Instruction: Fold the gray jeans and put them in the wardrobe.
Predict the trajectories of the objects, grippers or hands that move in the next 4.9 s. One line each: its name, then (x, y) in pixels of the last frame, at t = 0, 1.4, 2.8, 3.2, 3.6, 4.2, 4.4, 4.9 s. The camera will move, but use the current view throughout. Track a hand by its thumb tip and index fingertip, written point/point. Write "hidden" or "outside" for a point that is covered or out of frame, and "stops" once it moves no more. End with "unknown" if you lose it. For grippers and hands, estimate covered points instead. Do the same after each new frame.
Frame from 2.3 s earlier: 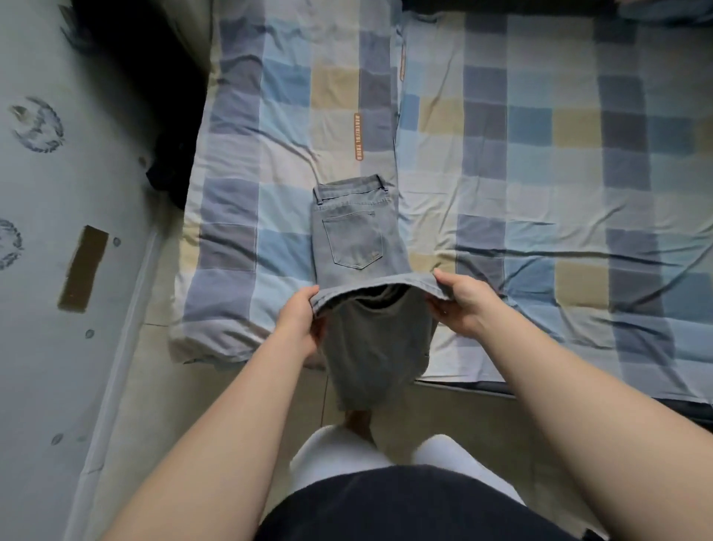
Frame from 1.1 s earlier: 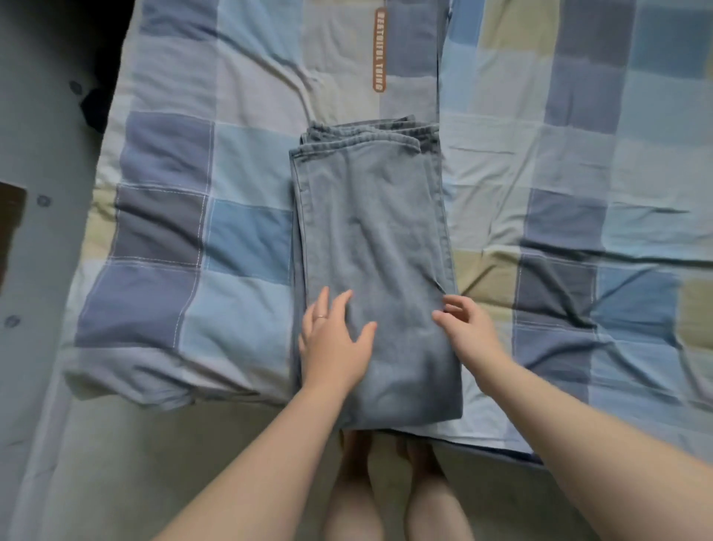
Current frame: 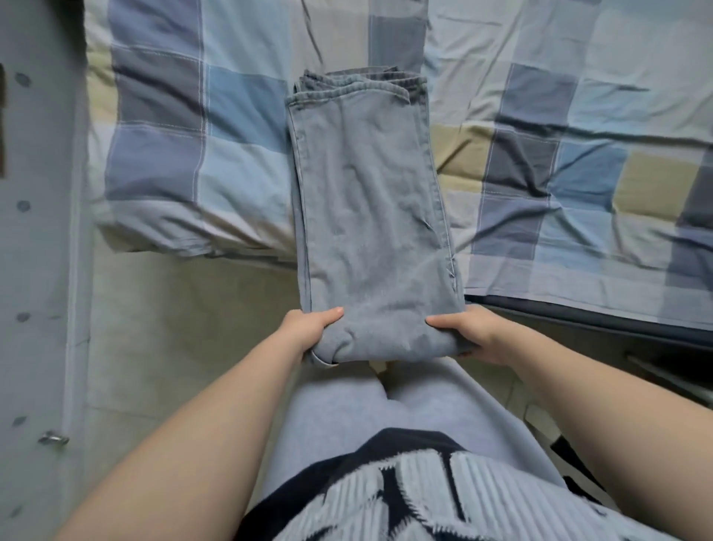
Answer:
gray jeans: (377, 218) (362, 125) (431, 217) outside hidden hidden hidden outside
left hand: (346, 312)/(326, 321) (357, 149)/(309, 100) (367, 178)/(360, 197) outside/(647, 190) unknown
right hand: (424, 323)/(429, 321) (377, 156)/(384, 124) (491, 229)/(490, 212) outside outside outside outside outside

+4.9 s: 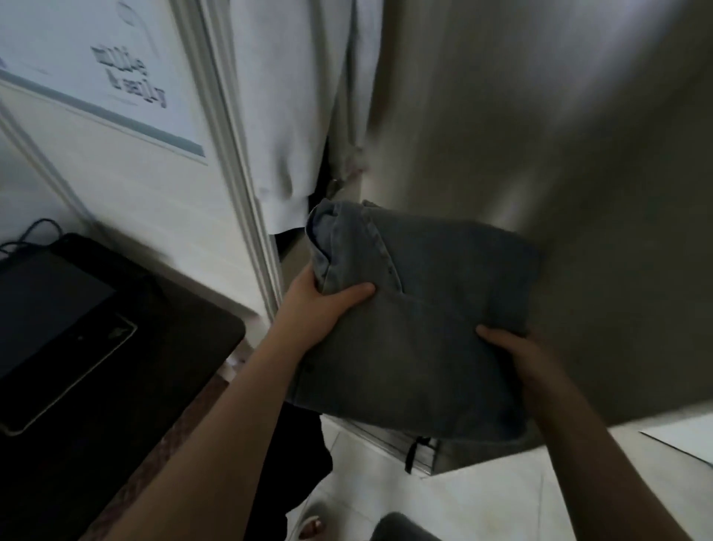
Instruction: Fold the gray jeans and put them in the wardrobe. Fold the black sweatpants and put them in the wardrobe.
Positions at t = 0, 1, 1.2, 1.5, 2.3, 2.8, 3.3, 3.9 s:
gray jeans: (414, 321) (485, 253) (486, 247) (478, 250) (474, 258) (466, 266) stops
left hand: (372, 282)/(347, 259) (461, 239)/(449, 228) (465, 234)/(452, 227) (470, 247)/(471, 227) (455, 281)/(457, 263) (440, 313)/(436, 294) (410, 314)/(400, 288) (271, 500)/(247, 466)
right hand: (471, 330)/(473, 313) (514, 270)/(525, 265) (518, 263)/(530, 259) (496, 268)/(511, 253) (476, 287)/(495, 275) (455, 321)/(471, 306) (438, 321)/(448, 296) (340, 443)/(329, 399)

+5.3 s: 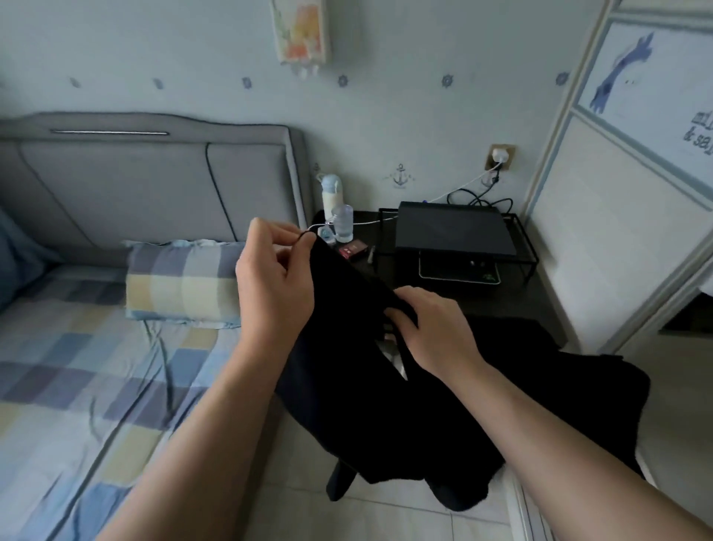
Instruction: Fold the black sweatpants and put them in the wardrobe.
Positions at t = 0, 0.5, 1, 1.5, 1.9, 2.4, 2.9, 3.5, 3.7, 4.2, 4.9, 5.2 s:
black sweatpants: (373, 396) (53, 436) outside outside outside outside outside outside outside outside outside outside
left hand: (308, 233)/(298, 244) outside outside outside outside outside outside outside outside outside outside outside
right hand: (389, 307)/(384, 297) outside/(14, 323) outside outside outside outside outside outside outside outside outside outside

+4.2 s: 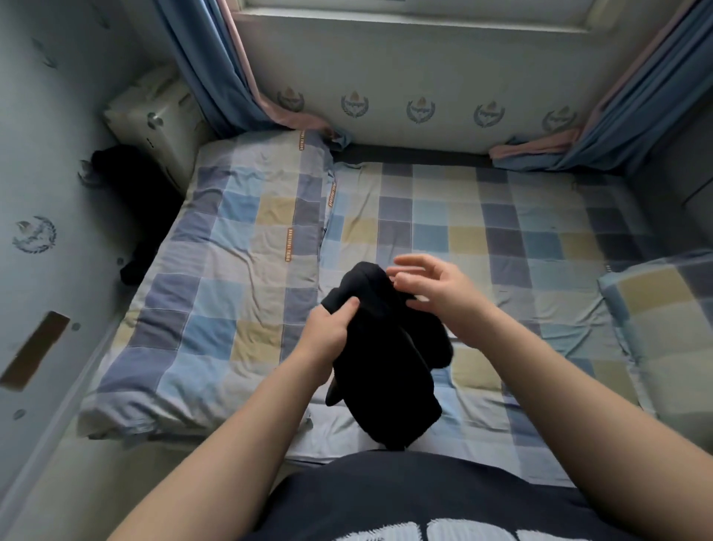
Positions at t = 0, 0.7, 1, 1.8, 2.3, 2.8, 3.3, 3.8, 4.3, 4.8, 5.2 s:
black sweatpants: (384, 351) (387, 346) (403, 328) (367, 334) (403, 301) (419, 297) (421, 296) (412, 313) (399, 368) (394, 349) (391, 355)
left hand: (358, 299)/(365, 300) (351, 265)/(358, 267) (412, 327)/(402, 320) (351, 255)/(381, 296) (406, 358)/(395, 290) (439, 334)/(421, 312) (456, 325)/(430, 304) (371, 329)/(375, 328) (401, 303)/(403, 306) (318, 313)/(325, 310) (292, 336)/(304, 334)
right hand: (395, 280)/(392, 263) (404, 299)/(402, 314) (418, 265)/(409, 272) (377, 328)/(378, 309) (435, 255)/(416, 254) (437, 256)/(422, 259) (427, 266)/(413, 265) (459, 291)/(447, 289) (411, 354)/(419, 307) (471, 319)/(457, 315) (501, 341)/(483, 330)

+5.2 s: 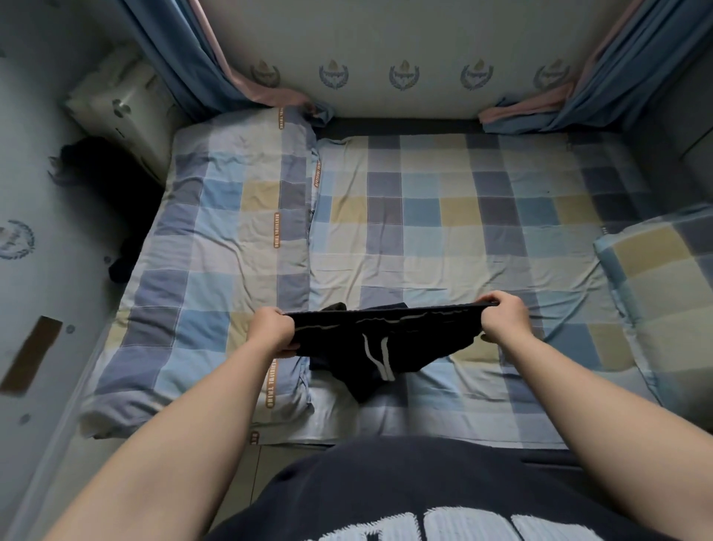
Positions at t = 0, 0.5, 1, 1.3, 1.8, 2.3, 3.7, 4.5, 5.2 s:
black sweatpants: (381, 340) (383, 331) (373, 244) (367, 58) outside outside outside (92, 239) (256, 282)
left hand: (279, 328)/(292, 325) (298, 329)/(295, 303) (263, 132)/(259, 137) outside unknown
right hand: (492, 317)/(474, 307) (474, 320)/(475, 287) (510, 117)/(516, 123) outside unknown

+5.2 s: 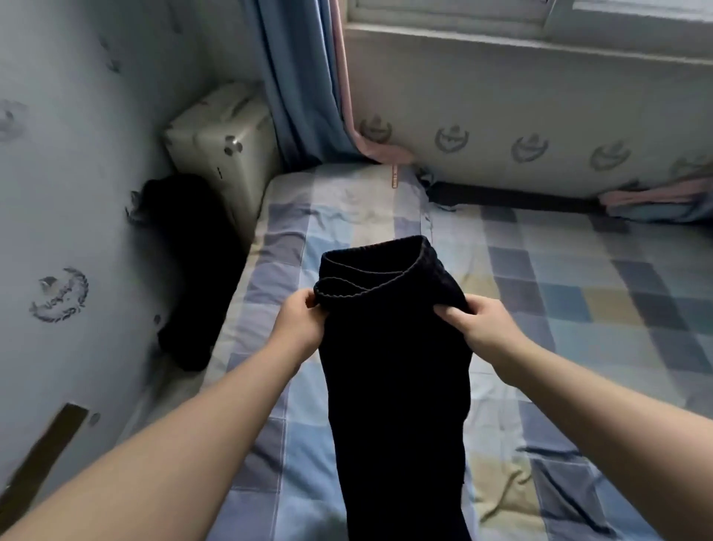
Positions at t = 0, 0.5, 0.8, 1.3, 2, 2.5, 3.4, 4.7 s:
black sweatpants: (398, 390) (389, 394) (386, 425) (386, 425) (383, 486) (399, 519) (391, 524) outside
left hand: (334, 298)/(333, 310) (335, 303)/(330, 302) (356, 363)/(353, 350) (389, 532)/(381, 511) outside outside outside outside
right hand: (437, 309)/(435, 315) (401, 309)/(404, 309) (395, 370)/(402, 353) (463, 523)/(462, 486) outside outside outside outside

